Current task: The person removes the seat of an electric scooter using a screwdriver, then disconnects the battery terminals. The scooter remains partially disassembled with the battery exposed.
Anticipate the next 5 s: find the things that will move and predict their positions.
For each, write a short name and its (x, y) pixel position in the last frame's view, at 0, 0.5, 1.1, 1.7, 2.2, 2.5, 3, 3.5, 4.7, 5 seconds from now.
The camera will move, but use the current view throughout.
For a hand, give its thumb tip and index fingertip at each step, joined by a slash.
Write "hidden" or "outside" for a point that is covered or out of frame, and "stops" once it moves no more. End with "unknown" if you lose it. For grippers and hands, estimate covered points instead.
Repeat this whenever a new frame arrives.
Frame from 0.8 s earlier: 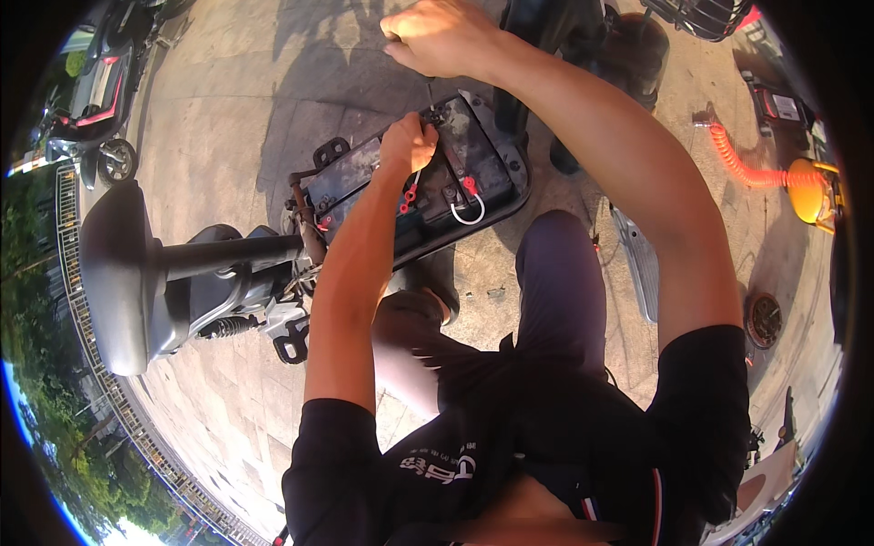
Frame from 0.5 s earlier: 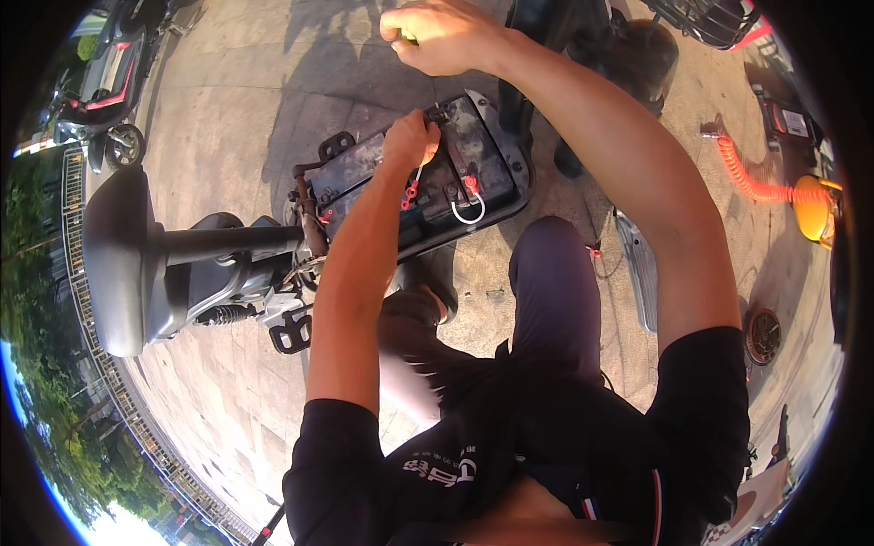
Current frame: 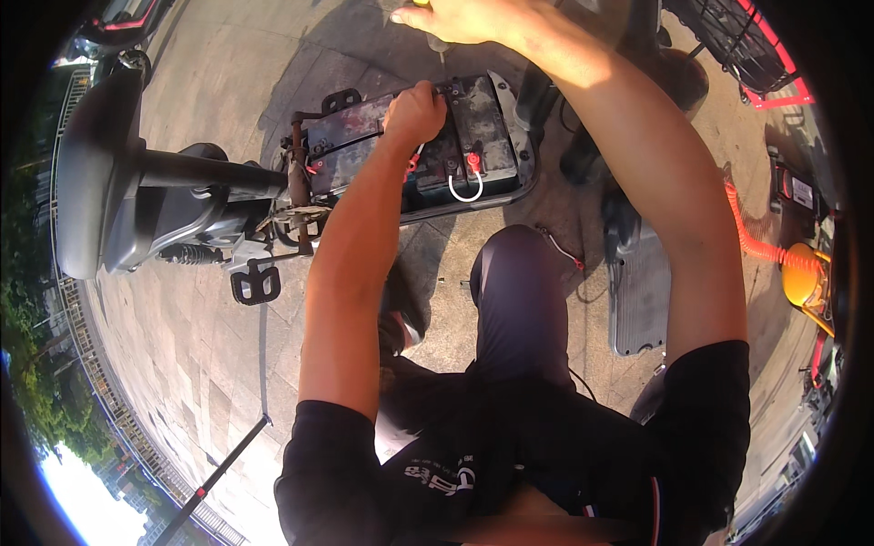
black and yellow screwdriver: (436, 38) (555, 257) (569, 298) (592, 232) (519, 118) (507, 125) (534, 129) (548, 131) (524, 125) (480, 130)
short jumper wire with red and black ends: (417, 153) (488, 278) (471, 292) (486, 287) (479, 287) stops
left hand: (440, 94)/(431, 95) (493, 273)/(485, 267) (499, 265)/(495, 272) (493, 270)/(495, 282) (462, 195)/(455, 186) (467, 169)/(454, 158) (472, 161)/(461, 157) (469, 165)/(465, 159) (459, 143)/(454, 141) (458, 144)/(454, 141)
right hand: (396, 12)/outside (575, 252)/(579, 242) (596, 298)/(596, 298) (653, 231)/(649, 225) (545, 71)/(554, 64) (532, 81)/(543, 73) (567, 81)/(576, 68) (586, 81)/(595, 72) (552, 78)/(564, 79) (489, 80)/(506, 77)

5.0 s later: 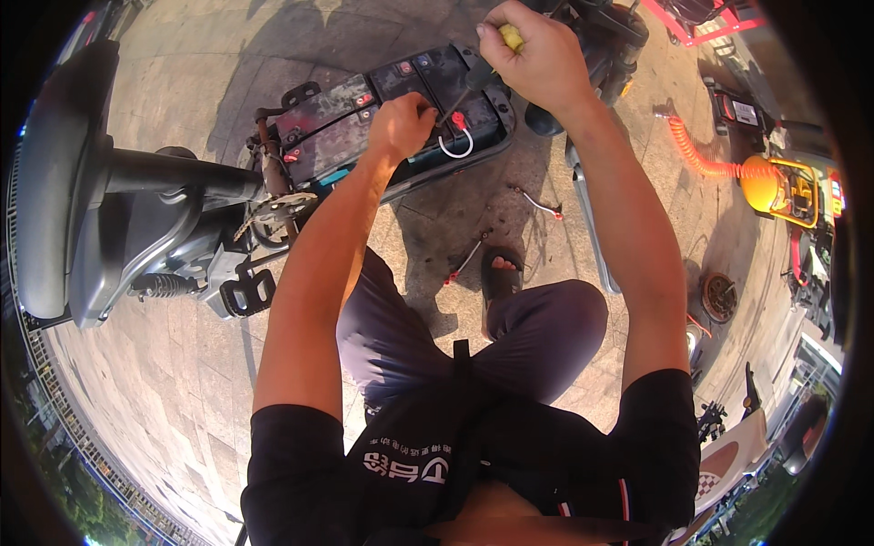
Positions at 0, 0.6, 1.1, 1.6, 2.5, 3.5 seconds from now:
black and yellow screwdriver: (479, 75) (442, 65) (431, 72) hidden hidden hidden
left hand: (433, 112)/(426, 111) (429, 124)/(441, 111) (439, 119)/(444, 115) (420, 106)/(425, 105) (427, 103)/(418, 96) (434, 105)/(429, 101)
right hand: (484, 29)/(498, 26) outside/(416, 15) (393, 6)/(405, 38) (373, 47)/(393, 30) (378, 36)/(392, 28) (393, 40)/(408, 32)

